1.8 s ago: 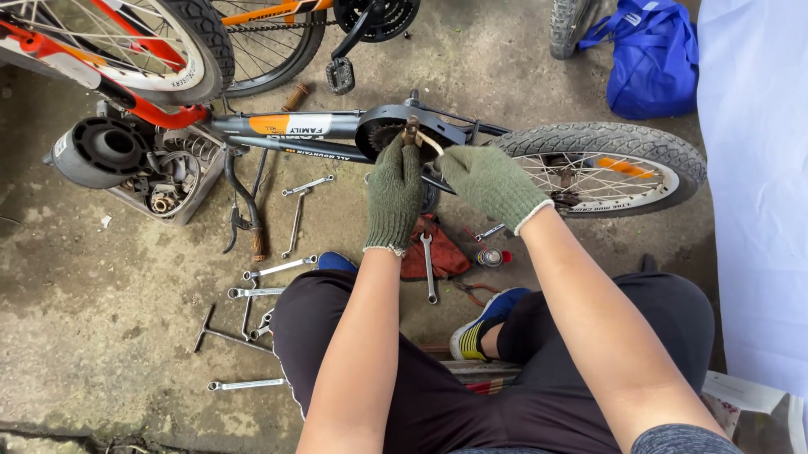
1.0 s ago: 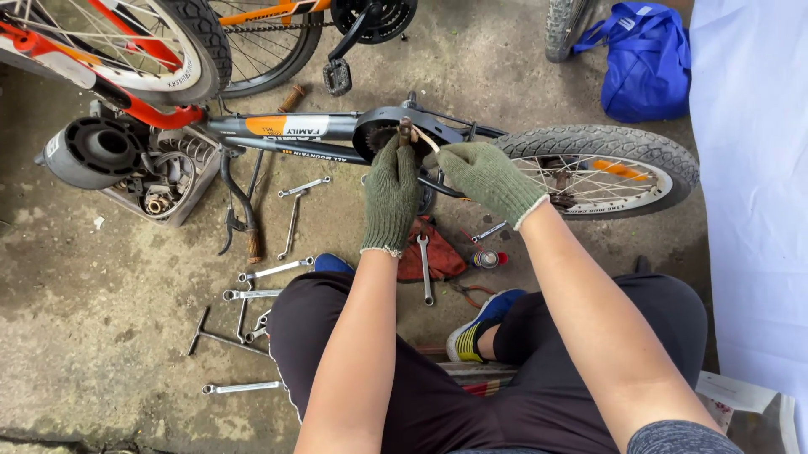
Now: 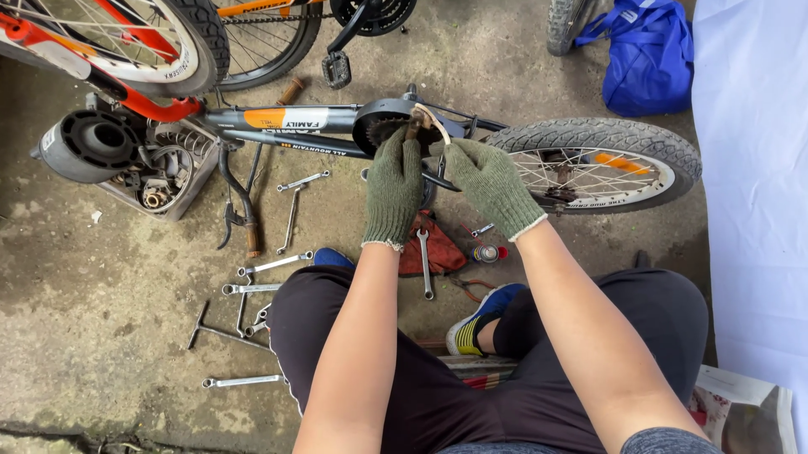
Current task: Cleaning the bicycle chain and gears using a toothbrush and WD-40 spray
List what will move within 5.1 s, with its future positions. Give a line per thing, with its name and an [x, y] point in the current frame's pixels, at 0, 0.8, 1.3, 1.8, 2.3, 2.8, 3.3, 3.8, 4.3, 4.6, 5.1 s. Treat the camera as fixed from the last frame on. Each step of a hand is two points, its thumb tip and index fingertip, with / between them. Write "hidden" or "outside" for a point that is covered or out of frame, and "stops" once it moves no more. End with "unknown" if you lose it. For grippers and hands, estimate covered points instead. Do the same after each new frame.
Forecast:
left hand: [415, 142]/[411, 128] [430, 141]/[417, 126] [431, 142]/[425, 123] [428, 142]/[421, 123] [433, 142]/[428, 127] [419, 137]/[413, 122] [411, 141]/[402, 130] [422, 145]/[420, 134] [418, 145]/[410, 126] [411, 140]/[403, 123] [411, 136]/[405, 125]
right hand: [447, 151]/[445, 140] [458, 160]/[457, 154] [453, 159]/[453, 154] [448, 157]/[446, 150] [454, 166]/[453, 152] [446, 162]/[441, 126] [437, 154]/[424, 122] [440, 156]/[426, 127] [451, 153]/[434, 121] stops

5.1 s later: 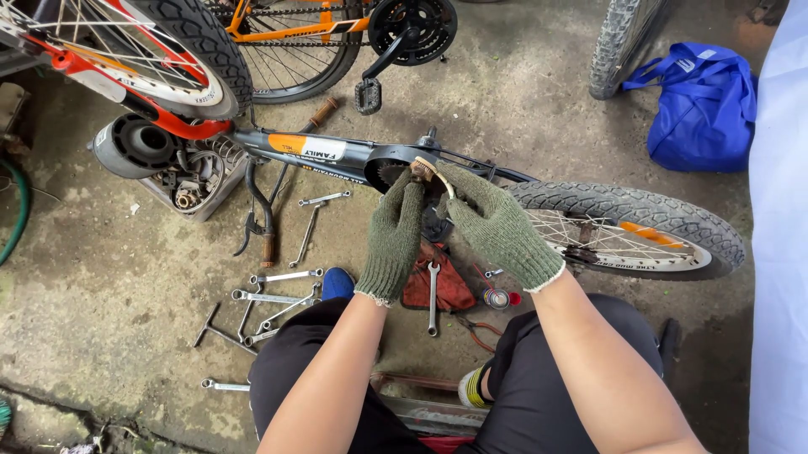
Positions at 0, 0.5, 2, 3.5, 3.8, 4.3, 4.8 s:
left hand: [419, 181]/[417, 166] [417, 189]/[422, 171] [422, 177]/[396, 166] [420, 185]/[422, 166] [424, 184]/[422, 164] [417, 179]/[408, 147] [410, 172]/[405, 151]
right hand: [447, 208]/[441, 170] [446, 205]/[437, 173] [455, 204]/[447, 170] [454, 195]/[456, 173] [467, 192]/[459, 160] [424, 230]/[435, 216] [423, 220]/[431, 197]

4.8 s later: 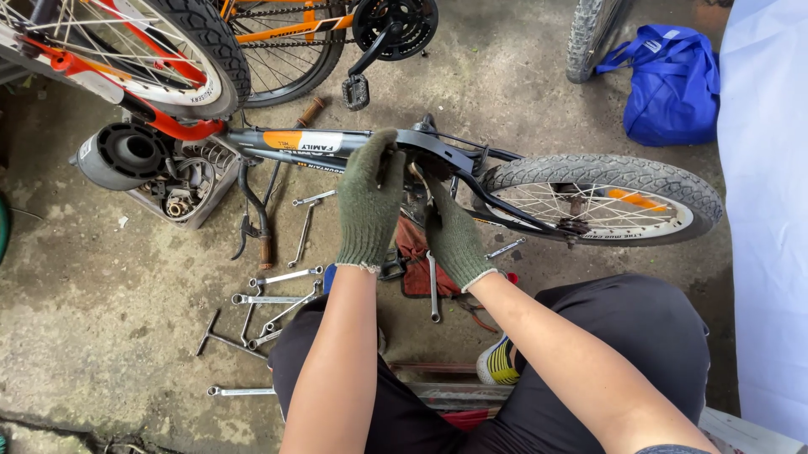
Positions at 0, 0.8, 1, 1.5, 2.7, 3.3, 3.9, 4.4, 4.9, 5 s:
left hand: [404, 154]/[399, 133] [379, 148]/[366, 126] [374, 148]/[361, 128] [357, 152]/[344, 135] [351, 157]/[342, 146] [352, 157]/[345, 145] [361, 152]/[353, 140] stops
right hand: [418, 205]/[423, 183] [424, 237]/[427, 212] [438, 209]/[437, 195] [421, 211]/[423, 200] [393, 208]/[397, 213] [397, 213]/[401, 200] [421, 204]/[423, 211] [424, 212]/[424, 218] [406, 209]/[410, 215] [382, 213]/[389, 199]

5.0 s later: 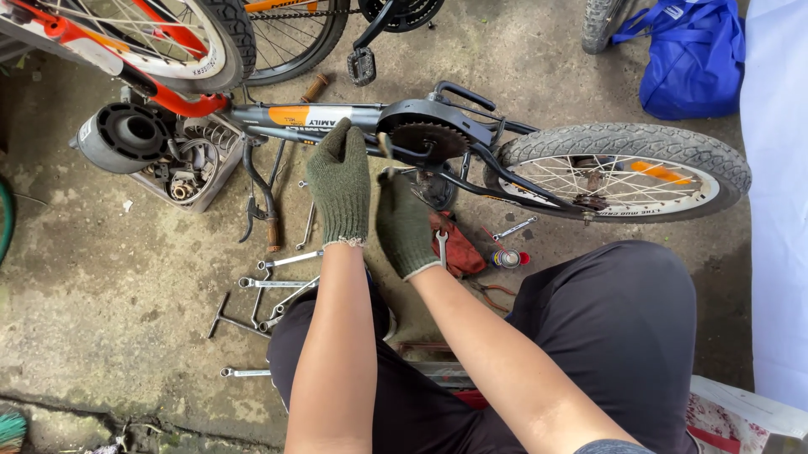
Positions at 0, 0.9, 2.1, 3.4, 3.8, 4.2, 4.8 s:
right hand: [379, 192]/[386, 177] [426, 192]/[429, 197] [402, 187]/[409, 191] [390, 195]/[392, 192] [410, 192]/[416, 196] [411, 214]/[418, 203] [421, 187]/[427, 192]

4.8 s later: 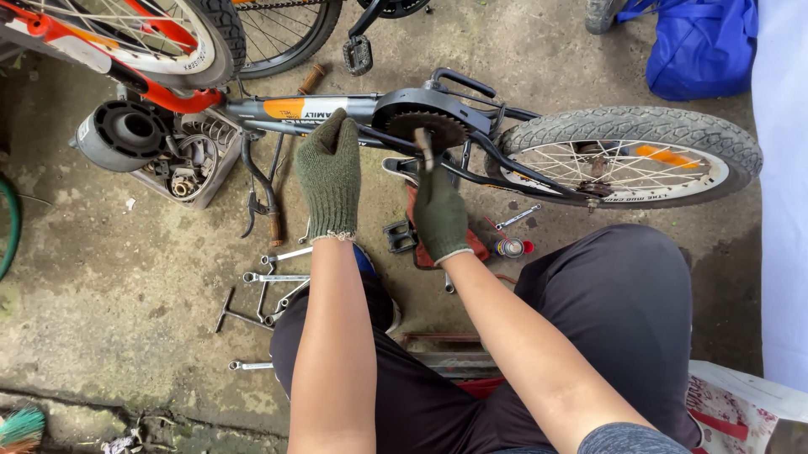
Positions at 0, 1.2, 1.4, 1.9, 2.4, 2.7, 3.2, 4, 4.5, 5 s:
left hand: [350, 119]/[341, 107] [439, 148]/[435, 137] [441, 149]/[433, 135] [446, 148]/[436, 140] [393, 145]/[427, 145] [402, 142]/[430, 139] [401, 136]/[430, 141] [397, 143]/[429, 135] [395, 151]/[426, 145] [376, 162]/[426, 138]
right hand: [419, 178]/[425, 182] [508, 171]/[501, 147] [491, 182]/[502, 158] [506, 194]/[509, 188] [477, 203]/[475, 203] [455, 204]/[459, 200] [445, 192]/[443, 199] [452, 198]/[457, 193] [439, 206]/[451, 197] [479, 191]/[488, 184]

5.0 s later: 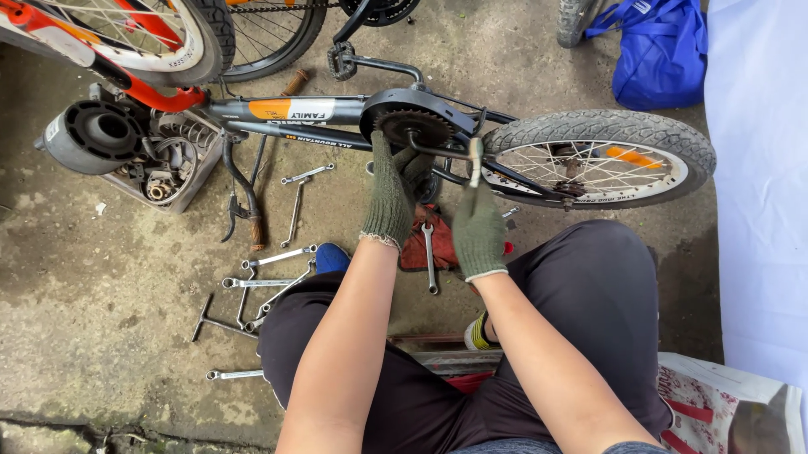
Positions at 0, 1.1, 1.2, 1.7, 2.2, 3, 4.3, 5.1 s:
left hand: [360, 164]/[409, 141] [373, 149]/[409, 142] [370, 154]/[409, 143] [397, 143]/[403, 151] [390, 142]/[408, 151] [422, 135]/[429, 151] [396, 130]/[413, 142] [359, 162]/[406, 137]
right hand: [461, 192]/[469, 185] [437, 201]/[439, 202] [445, 192]/[443, 202] [445, 194]/[443, 201] [453, 193]/[449, 206] [448, 220]/[454, 208] [461, 201]/[459, 201] [441, 191]/[446, 189]

